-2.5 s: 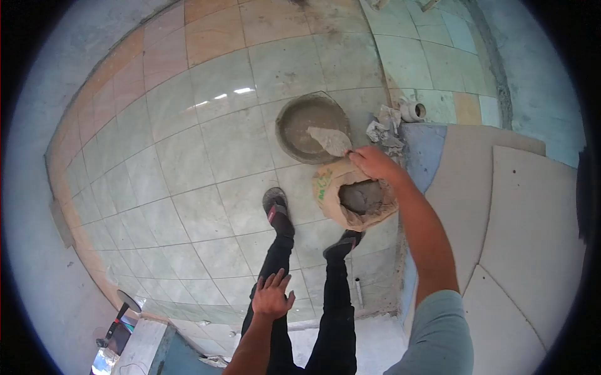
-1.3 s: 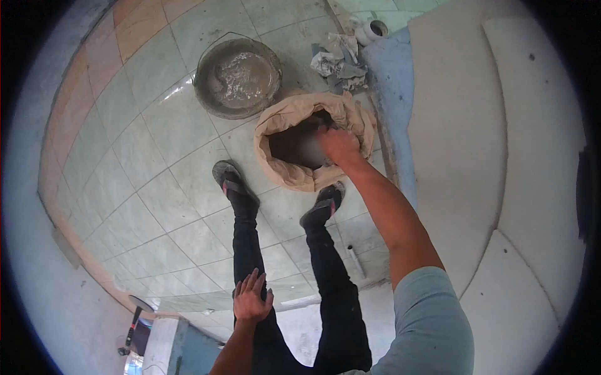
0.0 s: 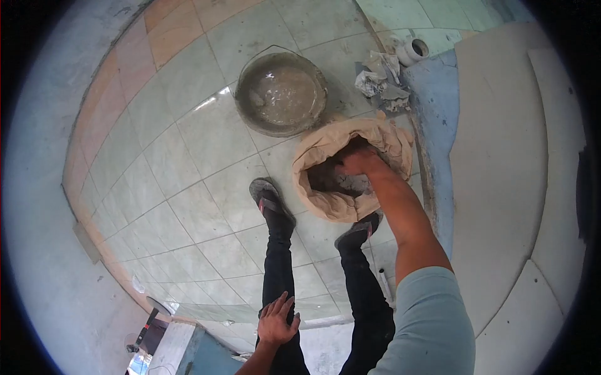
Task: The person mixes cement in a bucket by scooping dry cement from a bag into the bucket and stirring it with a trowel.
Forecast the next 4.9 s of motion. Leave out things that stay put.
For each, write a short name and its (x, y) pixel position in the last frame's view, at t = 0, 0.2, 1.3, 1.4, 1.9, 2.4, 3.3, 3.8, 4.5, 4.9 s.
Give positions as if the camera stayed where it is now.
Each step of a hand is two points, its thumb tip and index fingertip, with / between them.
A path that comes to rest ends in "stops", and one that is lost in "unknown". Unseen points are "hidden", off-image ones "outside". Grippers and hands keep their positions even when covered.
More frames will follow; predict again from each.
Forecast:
cement trowel: (334, 171) (333, 174) (362, 175) (361, 176) (363, 172) (367, 178) (285, 92) (297, 69) (355, 173) (351, 176)
left hand: (297, 316)/(291, 298) (297, 316)/(291, 299) (329, 277)/(327, 248) (356, 248)/(356, 209) (363, 220)/(369, 189) (350, 219)/(352, 199) (270, 318)/(258, 287) (268, 313)/(257, 283) (304, 317)/(294, 291) (303, 314)/(294, 290)
right hand: (337, 168)/(339, 155) (344, 176)/(352, 168) (380, 197)/(390, 186) (382, 202)/(390, 188) (386, 202)/(392, 189) (389, 206)/(395, 192) (300, 111)/(311, 119) (308, 104)/(314, 100) (369, 166)/(373, 162) (363, 175)/(369, 176)

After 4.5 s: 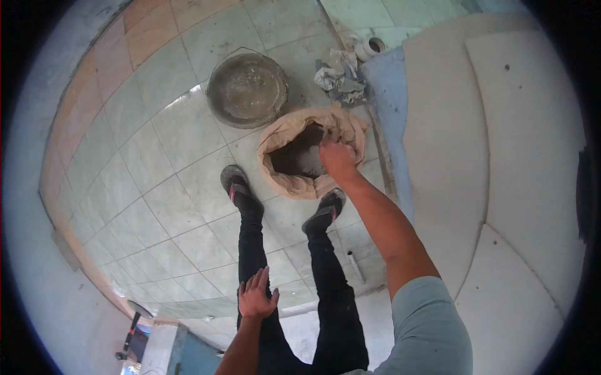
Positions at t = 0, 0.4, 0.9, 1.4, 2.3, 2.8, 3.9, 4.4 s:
cement trowel: (314, 157) (310, 160) (316, 157) (315, 154) (314, 158) (312, 159) (273, 98) (247, 75)
left hand: (277, 291)/(265, 267) (276, 289)/(266, 267) (271, 290)/(262, 268) (269, 290)/(259, 269) (260, 289)/(252, 271) (264, 288)/(255, 270) (245, 278)/(237, 255) (235, 274)/(228, 252)
right hand: (326, 150)/(330, 147) (321, 158)/(327, 160) (322, 142)/(329, 144) (329, 153)/(331, 149) (329, 151)/(331, 149) (317, 148)/(322, 147) (294, 115)/(306, 112) (247, 93)/(254, 95)

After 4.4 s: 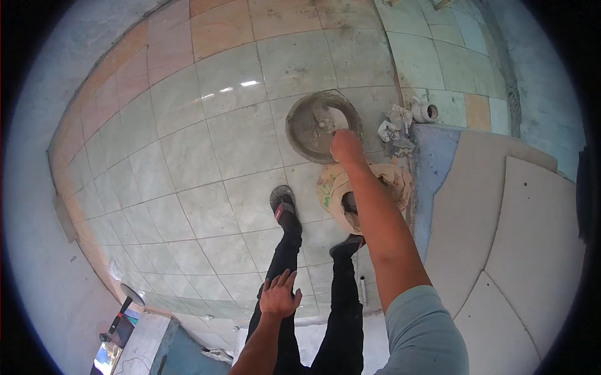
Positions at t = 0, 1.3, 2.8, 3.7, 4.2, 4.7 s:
cement trowel: (338, 120) (368, 198) (363, 199) (353, 198) (346, 198) (361, 201)
left hand: (299, 291)/(293, 272) (319, 304)/(313, 289) stops
right hand: (336, 138)/(339, 139) (376, 190)/(378, 188) (374, 189)/(375, 191) (359, 190)/(362, 185) (350, 192)/(352, 181) (374, 202)/(380, 198)

